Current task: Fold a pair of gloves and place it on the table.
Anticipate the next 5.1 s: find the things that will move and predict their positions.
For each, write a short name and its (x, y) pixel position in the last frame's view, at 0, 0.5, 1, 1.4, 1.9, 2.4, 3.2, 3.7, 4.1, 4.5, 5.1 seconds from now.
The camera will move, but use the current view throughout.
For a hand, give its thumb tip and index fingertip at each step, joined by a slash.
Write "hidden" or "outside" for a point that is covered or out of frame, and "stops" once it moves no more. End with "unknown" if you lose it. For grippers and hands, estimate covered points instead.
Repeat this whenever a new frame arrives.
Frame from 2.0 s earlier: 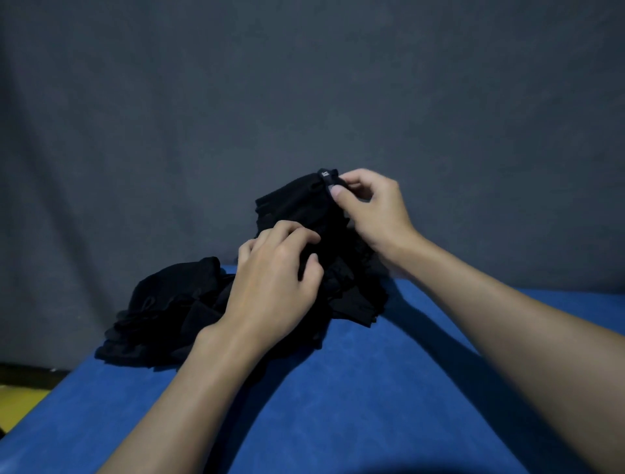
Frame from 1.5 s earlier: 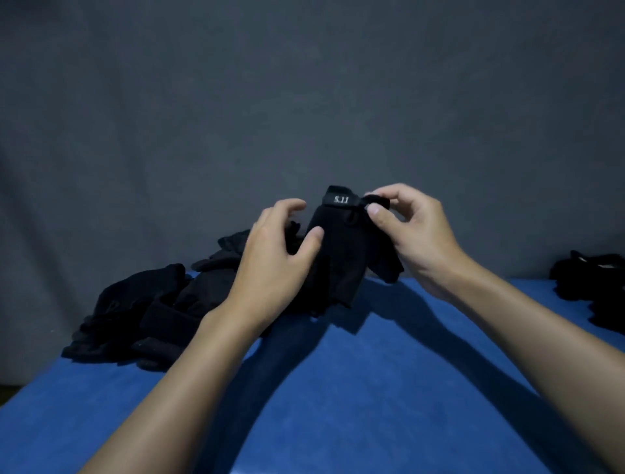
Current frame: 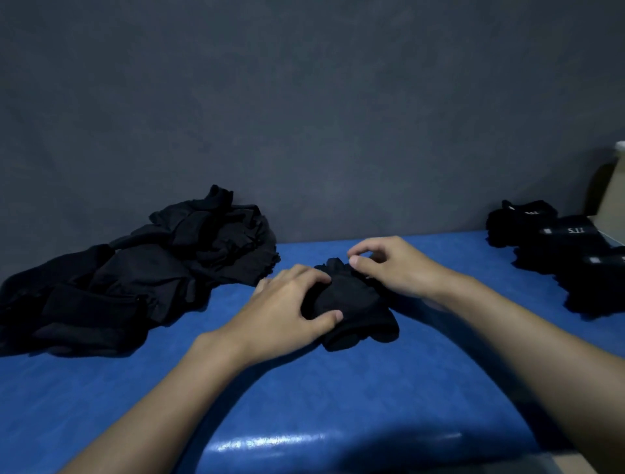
black fingerless glove: (353, 305) (350, 303) (348, 306) (348, 296) (356, 321) stops
black fingerless glove: hidden hidden hidden hidden hidden hidden (178, 240) (174, 235) (213, 246) (265, 258) (295, 264)
left hand: (343, 313)/(332, 281) (340, 314)/(327, 273) (340, 316)/(330, 266) (341, 307)/(330, 260) (345, 319)/(327, 269) (342, 302)/(330, 267) (165, 243)/(160, 223) (148, 221)/(151, 209) (205, 212)/(204, 195) (247, 229)/(244, 219) (276, 234)/(270, 206)
right hand: (347, 260)/(343, 263) (357, 275)/(350, 261) (350, 292)/(344, 257) (353, 300)/(347, 263) (358, 312)/(352, 262) (358, 303)/(346, 258) (192, 241)/(187, 226) (194, 236)/(192, 215) (215, 229)/(217, 209) (287, 231)/(285, 220) (315, 236)/(317, 200)

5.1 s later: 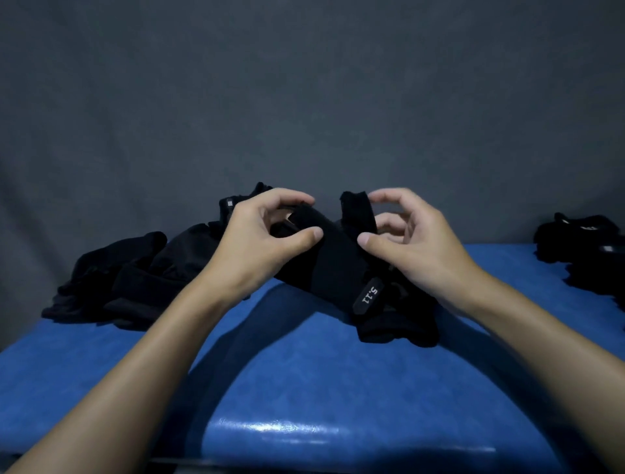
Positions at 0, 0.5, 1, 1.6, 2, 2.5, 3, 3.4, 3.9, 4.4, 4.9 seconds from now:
black fingerless glove: (337, 262) (378, 258) (387, 280) (394, 284) (390, 283) (395, 287) (395, 291) stops
left hand: (321, 231)/(317, 204) (346, 231)/(334, 211) (371, 266)/(360, 242) (387, 292)/(384, 281) (384, 316)/(384, 295) (377, 284)/(376, 274) (385, 315)/(378, 279) (387, 317)/(378, 279) (389, 320)/(375, 277) (379, 292)/(377, 269) (377, 305)/(373, 273)
right hand: (359, 236)/(363, 201) (400, 240)/(406, 187) (416, 279)/(408, 259) (424, 282)/(419, 273) (423, 297)/(412, 294) (437, 269)/(430, 270) (437, 279)/(428, 275) (405, 272)/(397, 268) (400, 281)/(398, 271) (400, 290)/(391, 270) (411, 289)/(400, 266)

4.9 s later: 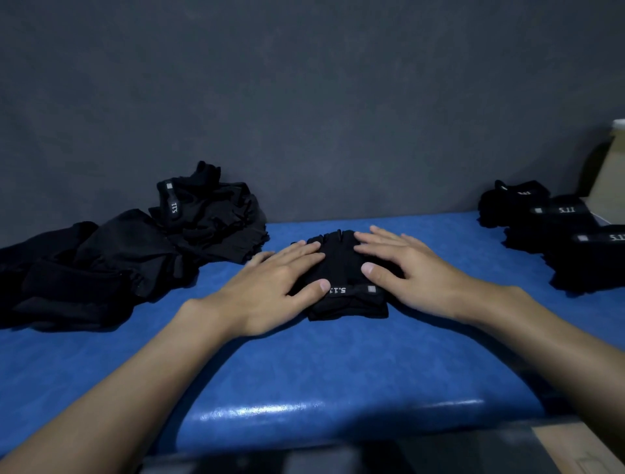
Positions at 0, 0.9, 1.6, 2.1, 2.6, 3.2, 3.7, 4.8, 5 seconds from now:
black fingerless glove: (349, 313) (340, 291) (348, 285) (340, 274) (346, 278) (524, 326) outside outside outside
black fingerless glove: (342, 269) (335, 267) (347, 274) (340, 265) (346, 271) (524, 319) outside outside outside
left hand: (324, 280)/(325, 250) (328, 330)/(332, 268) (317, 263)/(326, 269) (311, 253)/(302, 241) (324, 279)/(317, 257) (482, 350)/(460, 294) outside outside outside
right hand: (361, 262)/(351, 240) (372, 286)/(369, 294) (369, 265)/(362, 264) (355, 244)/(364, 254) (358, 295)/(353, 227) (515, 348)/(495, 273) outside outside outside

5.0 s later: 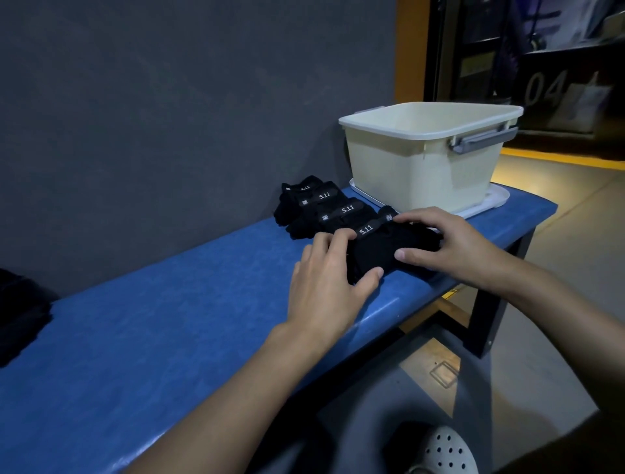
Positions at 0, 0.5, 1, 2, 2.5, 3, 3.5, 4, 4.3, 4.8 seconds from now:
black fingerless glove: (386, 248) (366, 252) (349, 248) hidden hidden hidden hidden hidden hidden hidden
black fingerless glove: (384, 243) (369, 245) (356, 254) stops
black fingerless glove: outside outside outside outside outside outside (58, 368) (67, 366) (72, 368) (87, 353)
left hand: (381, 268)/(357, 235) (356, 257)/(335, 233) (125, 282)/(107, 269) outside outside outside (15, 326)/(29, 319) (53, 353)/(59, 327) (54, 355)/(57, 323) (57, 362)/(59, 320)
right hand: (395, 254)/(389, 218) (369, 241)/(367, 210) (189, 265)/(183, 249) outside outside (21, 259)/outside (99, 296)/(105, 309) (86, 320)/(91, 319) (82, 320)/(90, 300) (135, 296)/(121, 298)

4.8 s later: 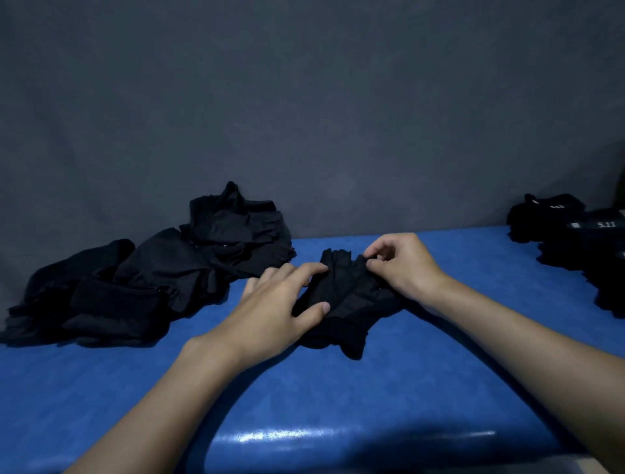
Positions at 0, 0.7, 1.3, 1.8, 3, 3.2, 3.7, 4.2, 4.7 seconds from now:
black fingerless glove: (348, 301) (345, 303) (344, 303) (346, 304) (347, 303) (344, 302) (370, 331) (365, 324) (365, 324)
left hand: (327, 299)/(328, 262) (323, 298)/(324, 259) (323, 299)/(317, 257) (323, 300)/(320, 264) (338, 316)/(331, 267) (339, 315)/(325, 280) (349, 310)/(334, 289) (348, 327)/(330, 278) (350, 325)/(342, 276)
right hand: (369, 263)/(364, 260) (362, 273)/(373, 278) (356, 263)/(367, 256) (374, 274)/(390, 290) (372, 347)/(382, 332) (363, 345)/(359, 336) (379, 298)/(375, 279) (382, 337)/(369, 274) (381, 330)/(367, 271)

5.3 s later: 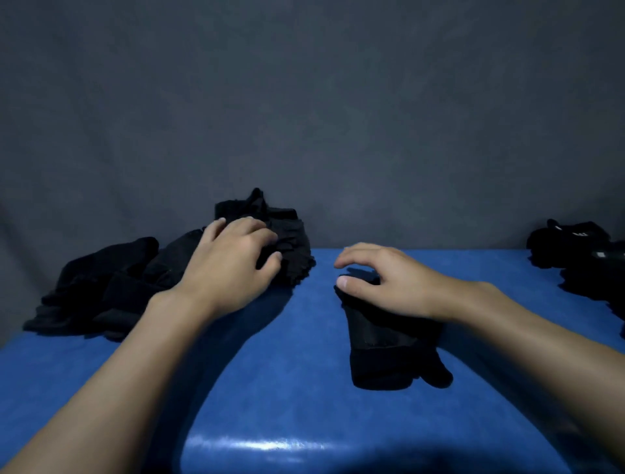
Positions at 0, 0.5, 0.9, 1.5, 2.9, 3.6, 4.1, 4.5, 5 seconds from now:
black fingerless glove: (254, 209) (254, 209) (276, 224) (300, 223) (384, 286) (394, 321) (406, 313) (406, 315) (391, 311)
left hand: (280, 250)/(276, 237) (262, 248)/(262, 237) (266, 234)/(267, 211) (286, 220)/(295, 190) (377, 294)/(352, 235) (379, 327)/(361, 290) (419, 354)/(413, 308) (405, 327)/(396, 294) (373, 312)/(359, 305)
right hand: (336, 280)/(332, 267) (280, 259)/(274, 248) (288, 215)/(277, 196) (333, 206)/(323, 191) (410, 277)/(406, 268) (426, 295)/(422, 292) (439, 324)/(443, 325) (437, 306)/(437, 312) (416, 302)/(407, 280)

